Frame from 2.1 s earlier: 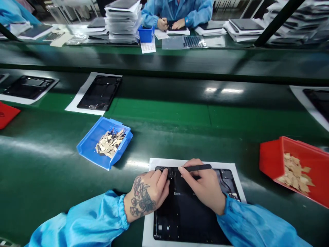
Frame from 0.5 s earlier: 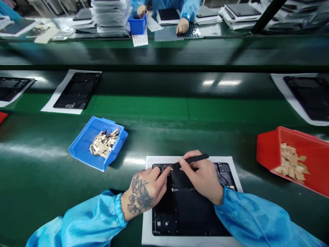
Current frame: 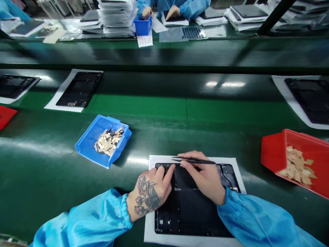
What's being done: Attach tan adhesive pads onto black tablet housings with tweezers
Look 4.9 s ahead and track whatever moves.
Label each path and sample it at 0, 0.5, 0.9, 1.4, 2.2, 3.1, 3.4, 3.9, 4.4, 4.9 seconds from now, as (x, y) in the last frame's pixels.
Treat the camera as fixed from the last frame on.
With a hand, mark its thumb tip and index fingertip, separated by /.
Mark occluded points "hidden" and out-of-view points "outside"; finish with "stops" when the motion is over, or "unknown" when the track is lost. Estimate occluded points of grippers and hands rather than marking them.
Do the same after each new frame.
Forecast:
black tweezers: (195, 161) (187, 179) (205, 156) (308, 177) (283, 201) (260, 195) (257, 193) (253, 188) (250, 188) (249, 186)
black tablet housing on white sheet: (195, 200) (195, 200) (195, 200) (202, 206) (205, 202) (197, 92) (194, 91) (160, 94) stops
left hand: (166, 179)/(173, 164) (167, 180)/(170, 171) (166, 179)/(172, 165) (166, 183)/(172, 172) (188, 157)/(182, 160) (187, 66)/(191, 63) (168, 70)/(170, 63) (107, 134)/(106, 134) (106, 141)/(105, 139) (99, 135)/(101, 137)
right hand: (183, 160)/(182, 158) (178, 175)/(171, 175) (190, 156)/(189, 156) (273, 167)/(267, 166) (265, 197)/(256, 195) (245, 195)/(235, 192) (242, 192)/(233, 190) (236, 189)/(231, 184) (240, 188)/(235, 182) (239, 188)/(234, 183)

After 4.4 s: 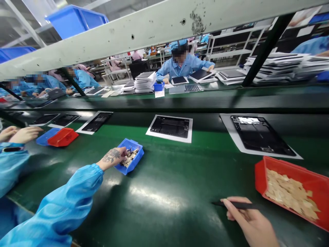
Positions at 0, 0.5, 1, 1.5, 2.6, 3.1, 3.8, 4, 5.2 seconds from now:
black tweezers: (235, 204) (235, 204) (245, 211) (230, 207) (228, 209) (251, 210) outside outside (292, 222)
small tan adhesive pad with wire: hidden hidden hidden (179, 183) (211, 204) (228, 202) (318, 203) (293, 201) (259, 204)
left hand: (125, 158)/(124, 156) (122, 152)/(123, 154) (114, 160)/(117, 162) (174, 173)/(179, 172) (211, 203)/(206, 203) (206, 194)/(204, 199) (292, 191)/(304, 193) (288, 194)/(290, 206) (258, 203)/(263, 210)
right hand: (224, 202)/(226, 202) (224, 203)/(225, 203) (239, 202)/(229, 210) (217, 202)/(212, 206) (212, 203)/(216, 216) (233, 199)/(239, 213) outside/(326, 218) (313, 205)/(304, 218) (266, 206)/(261, 213)

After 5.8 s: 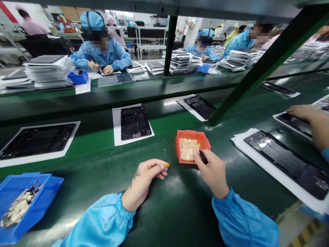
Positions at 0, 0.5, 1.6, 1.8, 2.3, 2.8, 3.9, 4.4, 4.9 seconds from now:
black tweezers: (203, 157) (206, 155) (132, 208) (129, 210) (137, 182) (142, 167) (142, 175) (162, 153) (162, 155)
black tablet housing on white sheet: (135, 122) (135, 122) (135, 122) (135, 122) (135, 122) (135, 122) (99, 127) (110, 167) (118, 187)
small tan adhesive pad with wire: (167, 165) (154, 176) (121, 195) (120, 195) (133, 187) (141, 182) (140, 190) (156, 171) (157, 176)
left hand: (165, 165)/(168, 165) (150, 176)/(155, 164) (116, 196)/(128, 185) (116, 197)/(128, 185) (87, 194)/(137, 172) (120, 160)/(125, 156) (86, 123)/(81, 121) (110, 184)/(112, 171) unknown
right hand: (195, 153)/(198, 162) (196, 151)/(190, 151) (144, 211)/(129, 220) (142, 215)/(126, 221) unknown

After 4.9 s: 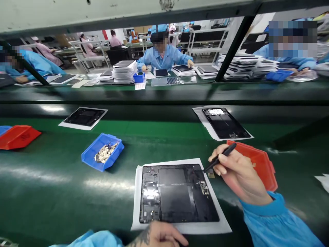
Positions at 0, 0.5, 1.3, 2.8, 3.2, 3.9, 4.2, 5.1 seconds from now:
black tweezers: (220, 157) (176, 158) (167, 156) (167, 157) (167, 158) (167, 157) (166, 158) (170, 157)
black tablet housing on white sheet: (167, 172) (171, 191) (174, 194) stops
small tan adhesive pad with wire: (210, 174) (168, 171) (157, 171) stops
right hand: (219, 155)/(220, 154) (171, 155)/(175, 158) (160, 156)/(165, 158) (160, 158)/(163, 159) stops

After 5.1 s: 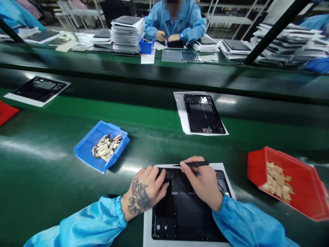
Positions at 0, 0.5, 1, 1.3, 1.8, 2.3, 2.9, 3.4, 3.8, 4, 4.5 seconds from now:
left hand: (165, 182)/(164, 171) (165, 183)/(165, 171) (165, 183)/(165, 171) (164, 183)/(165, 171) (164, 183)/(168, 172) (164, 183)/(169, 174) (163, 183)/(173, 170) (157, 176)/(166, 172) (157, 179)/(170, 173) (159, 180)/(172, 176) (161, 170)/(165, 164)

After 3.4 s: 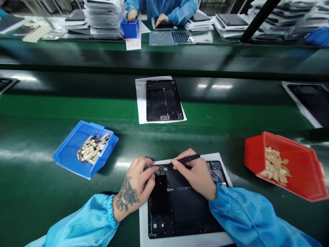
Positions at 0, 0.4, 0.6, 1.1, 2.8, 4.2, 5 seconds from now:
black tweezers: (186, 159) (187, 159) (187, 157) (187, 157) (180, 218) (182, 218) (201, 216)
black tablet housing on white sheet: (187, 198) (187, 198) (187, 198) (187, 198) (221, 99) (208, 107) (208, 107)
left hand: (151, 173)/(160, 168) (151, 176)/(165, 169) (153, 177)/(167, 172) (154, 167)/(159, 160) (184, 110)/(182, 101) (80, 141)/(76, 147) (117, 196)/(111, 196)
right hand: (173, 161)/(177, 162) (174, 160)/(178, 160) (175, 158)/(179, 158) (175, 157)/(180, 158) (173, 228)/(180, 229) (174, 225)/(177, 222) (195, 213)/(188, 219)

